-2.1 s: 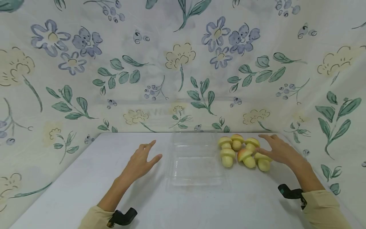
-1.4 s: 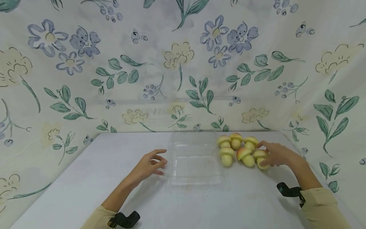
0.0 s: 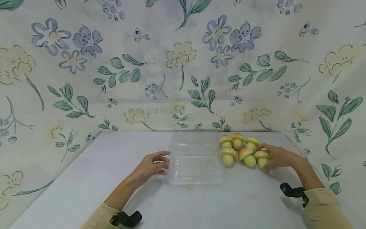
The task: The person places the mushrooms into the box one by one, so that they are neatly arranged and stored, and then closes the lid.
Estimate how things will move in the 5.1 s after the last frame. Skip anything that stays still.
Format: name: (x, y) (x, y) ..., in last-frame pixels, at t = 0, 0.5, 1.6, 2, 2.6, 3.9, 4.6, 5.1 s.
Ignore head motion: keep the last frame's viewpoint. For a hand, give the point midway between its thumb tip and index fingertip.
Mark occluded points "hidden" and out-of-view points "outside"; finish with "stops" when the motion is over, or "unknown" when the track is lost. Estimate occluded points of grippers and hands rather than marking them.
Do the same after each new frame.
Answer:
yellow toy mushroom: (263, 159) (263, 159) (259, 149) (256, 149) (252, 150) (238, 151) (228, 149) (220, 148)
right hand: (249, 159) (249, 159) (245, 149) (243, 149) (238, 150) (225, 149) (216, 148) (208, 147)

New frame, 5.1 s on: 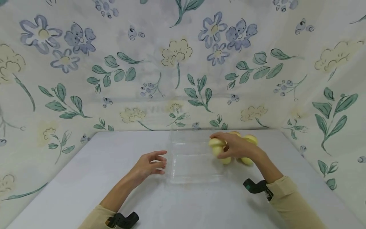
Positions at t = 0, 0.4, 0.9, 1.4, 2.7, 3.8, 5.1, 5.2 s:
yellow toy mushroom: (217, 147) (209, 148) (198, 148) (193, 149) (178, 157) stops
right hand: (205, 147) (197, 148) (185, 149) (181, 150) (166, 156) (169, 153) (202, 151) (205, 151)

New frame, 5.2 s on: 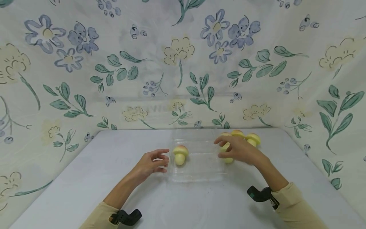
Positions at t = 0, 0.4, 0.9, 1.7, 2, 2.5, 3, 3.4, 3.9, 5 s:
right hand: (207, 150) (218, 150) (227, 147) (235, 150) (233, 151) (233, 153) (232, 152) (232, 152) (232, 152) (233, 149)

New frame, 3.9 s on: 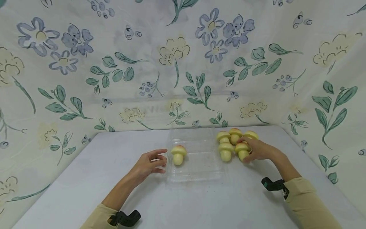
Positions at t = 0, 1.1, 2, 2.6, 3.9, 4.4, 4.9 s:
yellow toy mushroom: (242, 151) (243, 148) (242, 144) (239, 144) (229, 144) (226, 145) (219, 143)
right hand: (230, 151) (231, 148) (229, 144) (226, 144) (218, 145) (215, 146) (207, 143)

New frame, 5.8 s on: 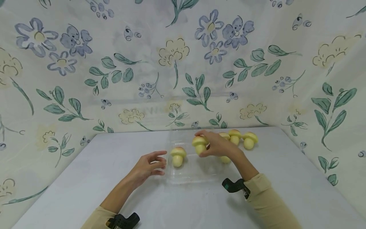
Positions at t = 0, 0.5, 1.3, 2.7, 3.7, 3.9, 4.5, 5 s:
yellow toy mushroom: (200, 145) (196, 148) (192, 153) stops
right hand: (188, 145) (185, 147) (182, 151) (190, 148) (209, 143) (211, 143) (212, 146) (212, 150)

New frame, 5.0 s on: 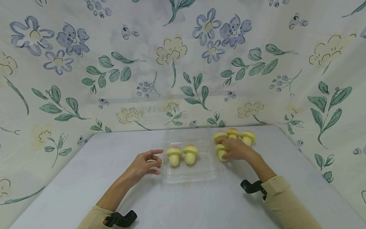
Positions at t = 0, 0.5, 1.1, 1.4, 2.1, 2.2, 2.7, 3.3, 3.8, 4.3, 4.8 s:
yellow toy mushroom: (222, 152) (223, 152) (223, 151) (223, 151) (224, 150) (224, 150) (225, 148) (222, 143) (220, 142) (218, 144) (215, 143)
right hand: (210, 149) (210, 150) (211, 150) (211, 150) (212, 149) (212, 149) (213, 147) (210, 142) (209, 141) (206, 142) (203, 142)

